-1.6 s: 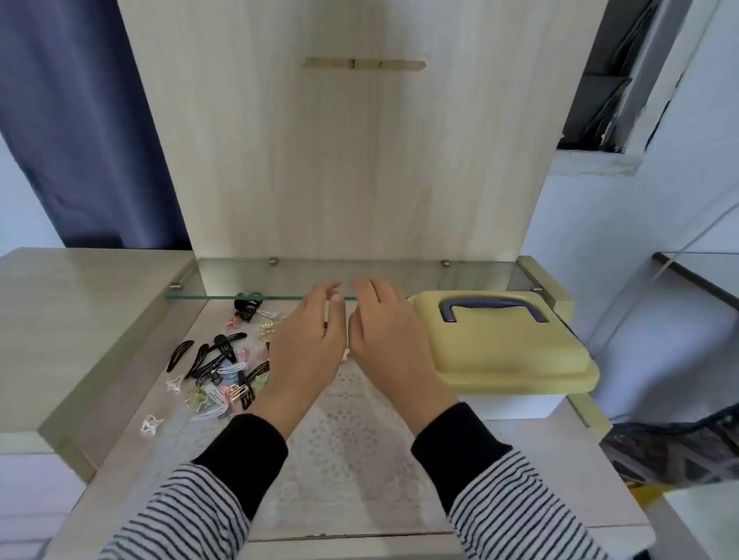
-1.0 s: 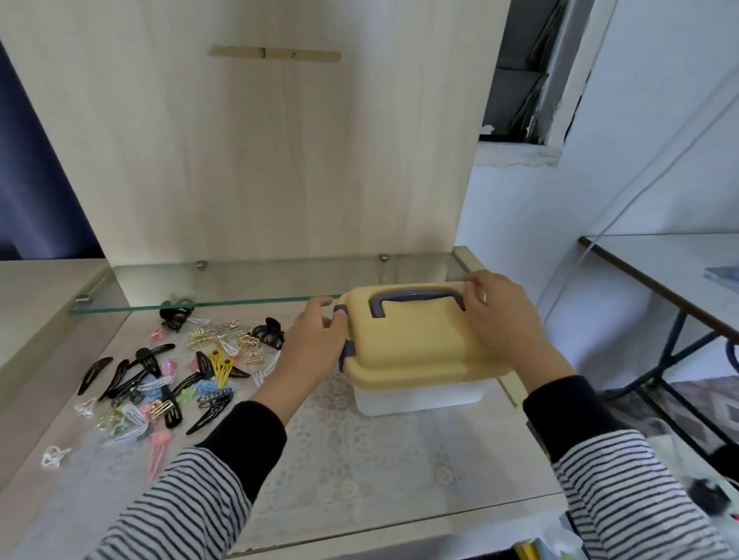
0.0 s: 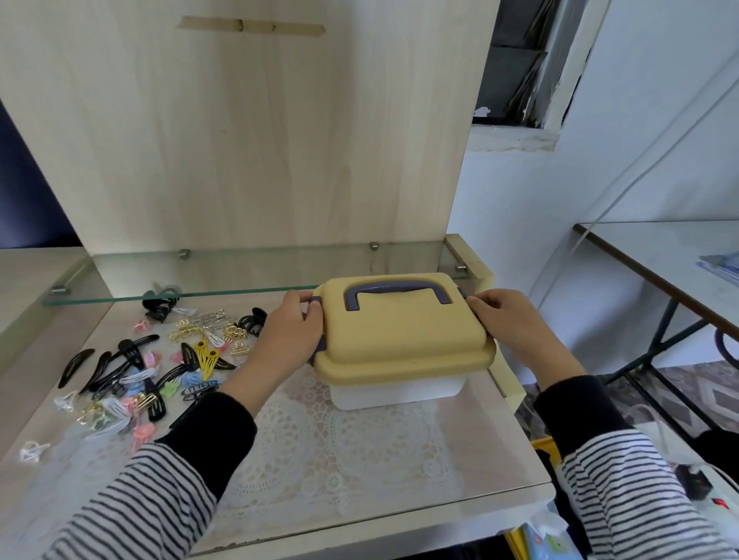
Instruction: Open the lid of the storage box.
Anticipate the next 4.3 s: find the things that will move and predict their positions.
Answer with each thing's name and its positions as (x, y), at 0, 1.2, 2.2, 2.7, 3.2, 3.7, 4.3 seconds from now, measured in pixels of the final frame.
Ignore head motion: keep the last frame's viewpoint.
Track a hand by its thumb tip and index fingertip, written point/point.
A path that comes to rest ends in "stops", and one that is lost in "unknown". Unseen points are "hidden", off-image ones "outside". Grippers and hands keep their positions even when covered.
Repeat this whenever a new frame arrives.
left hand: (317, 294)/(318, 292) (313, 297)/(312, 299) (306, 310)/(316, 298) (297, 316)/(316, 298) (298, 326)/(311, 305) (306, 289)/(308, 273) (323, 293)/(318, 271)
right hand: (467, 294)/(459, 304) (474, 296)/(479, 319) (482, 309)/(488, 322) (467, 330)/(461, 336) (464, 320)/(454, 314) (467, 283)/(453, 300) (469, 289)/(456, 306)

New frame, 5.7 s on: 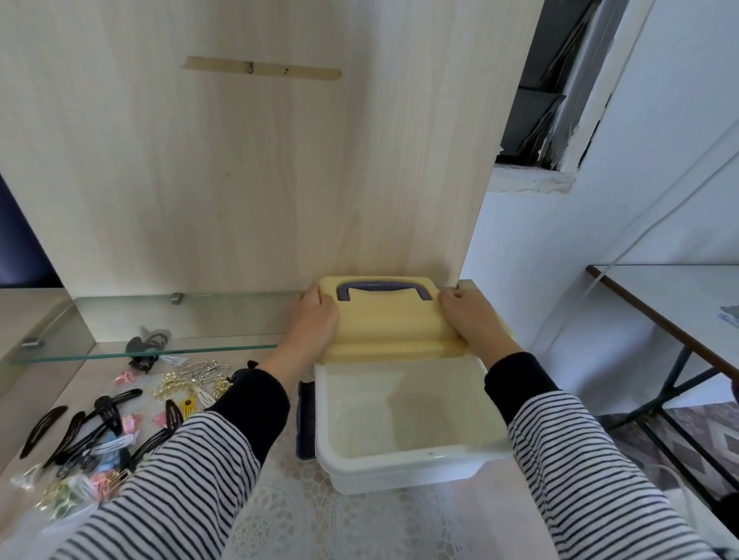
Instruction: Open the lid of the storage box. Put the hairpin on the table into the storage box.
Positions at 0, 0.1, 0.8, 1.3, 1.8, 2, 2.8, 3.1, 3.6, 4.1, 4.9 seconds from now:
white plastic storage box: (406, 421) (406, 421) (406, 421) (408, 404) (417, 426) (419, 441) (423, 458) (424, 464) (428, 473) stops
left hand: (323, 296)/(336, 291) (323, 297)/(337, 295) (347, 336)/(338, 300) (354, 339)/(352, 304) (355, 336)/(351, 304) (357, 341)/(351, 306) (322, 412)/(329, 390) (310, 406)/(316, 379) (147, 440)/(160, 418) (91, 521)/(102, 473) (143, 529)/(153, 503)
right hand: (448, 293)/(438, 305) (449, 291)/(437, 301) (468, 361)/(468, 329) (474, 383)/(453, 351) (485, 408)/(460, 374) (489, 420)/(462, 381) (486, 405)/(485, 428) (491, 396)/(487, 397) (306, 380)/(305, 352) (194, 478)/(182, 440) (195, 481)/(185, 465)

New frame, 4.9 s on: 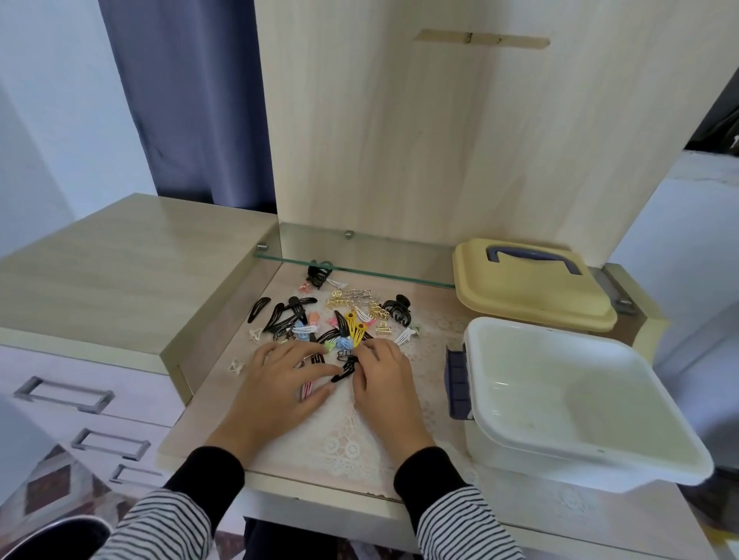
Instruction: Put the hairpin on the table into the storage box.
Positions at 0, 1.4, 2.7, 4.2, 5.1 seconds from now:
black snap hair clip: (343, 372) (293, 341) (540, 339) (488, 416) (488, 416)
black wire claw clip: (349, 359) (359, 353) (562, 345) (572, 407) (574, 410)
left hand: (333, 385)/(336, 372) (288, 323)/(294, 325) (524, 345)/(537, 334) (493, 390)/(494, 394) (382, 276)/(398, 264)
right hand: (362, 367)/(355, 354) (361, 358)/(358, 352) (564, 344)/(558, 334) (579, 386)/(548, 376) (433, 270)/(426, 261)

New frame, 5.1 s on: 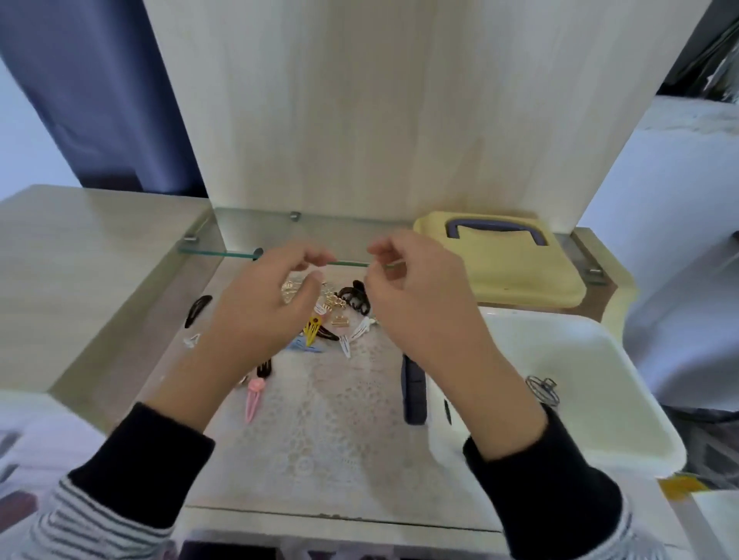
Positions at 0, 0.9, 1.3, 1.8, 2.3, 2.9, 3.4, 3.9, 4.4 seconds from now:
black snap hair clip: (260, 360) (260, 360) (264, 360) (274, 359) (273, 357) (378, 319) (499, 362) (490, 423) (463, 414)
small gold claw clip: (257, 355) (257, 355) (256, 352) (255, 350) (255, 347) (361, 345) (471, 343) hidden hidden
left hand: (318, 270)/(335, 255) (244, 359)/(251, 345) (243, 359)/(248, 346) (245, 355)/(249, 347) (244, 354)/(243, 349) (294, 306)/(296, 302) (478, 334)/(479, 332) (450, 323)/(469, 340) (450, 347)/(452, 359)
right hand: (373, 262)/(365, 251) (275, 371)/(263, 357) (280, 373)/(276, 368) (279, 362)/(289, 360) (299, 380)/(294, 373) (404, 300)/(391, 305) (510, 337)/(497, 342) (493, 395)/(483, 396) (484, 398)/(468, 396)

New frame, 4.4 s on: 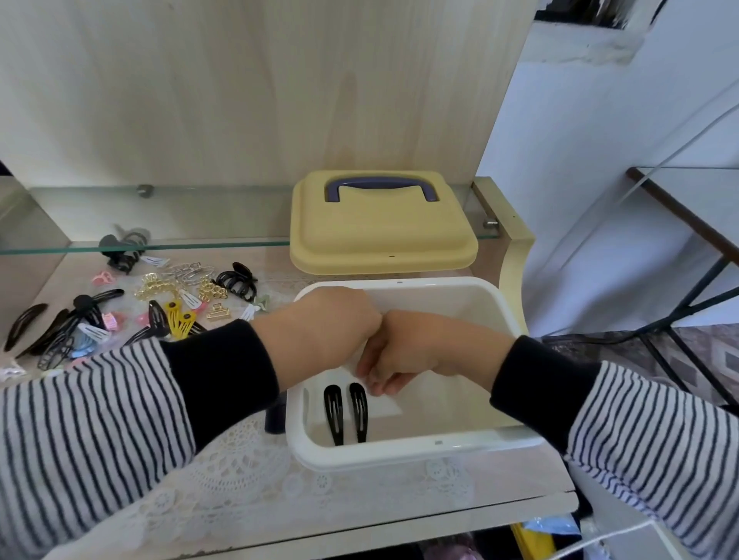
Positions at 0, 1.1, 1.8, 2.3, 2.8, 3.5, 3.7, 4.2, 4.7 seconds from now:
pink snap clip with charm: (95, 431) (95, 431) (95, 431) (95, 431) (92, 433) (105, 414) (102, 411) (93, 398) (388, 313)
pink snap clip with charm: hidden hidden hidden (70, 379) (65, 375) (62, 379) (51, 378) (38, 365) (321, 311)
left hand: (336, 329)/(343, 341) (351, 338)/(376, 321) (86, 316)/(110, 293) (29, 380)/(56, 356) (63, 388)/(74, 363) (67, 390)/(67, 366) (64, 391)/(62, 363) (65, 364)/(50, 349) (338, 287)/(324, 285)
right hand: (378, 379)/(365, 378) (380, 357)/(391, 325) (175, 285)/(173, 263) (139, 363)/(132, 347) (78, 413)/(100, 394) (95, 400)/(114, 386) (98, 396)/(109, 387) (89, 392)/(89, 397) (382, 298)/(381, 299)

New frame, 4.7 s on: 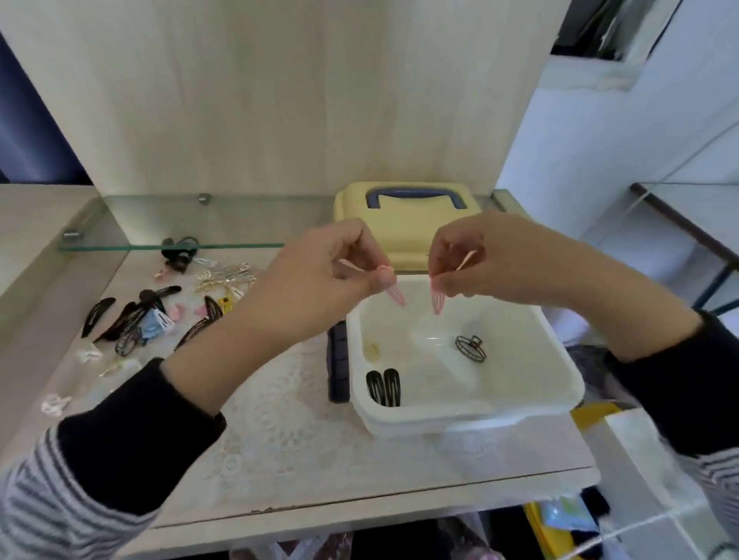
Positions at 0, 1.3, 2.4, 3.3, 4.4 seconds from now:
pink snap clip with charm: (438, 296) (491, 386) stops
pink snap clip with charm: (391, 288) (479, 387) hidden (466, 389) (466, 389)
small green hair clip: (193, 343) (193, 343) (193, 343) (193, 343) (204, 365)
pale metallic hair clip: hidden hidden hidden (113, 389) (137, 392)
left hand: (400, 272)/(388, 270) (470, 378)/(470, 374) (271, 297)/(276, 275) (128, 386)/(114, 350) (122, 380)/(129, 372)
right hand: (432, 284)/(433, 283) (475, 311)/(468, 315) (309, 286)/(314, 265) (219, 354)/(204, 320) (214, 367)/(209, 361)

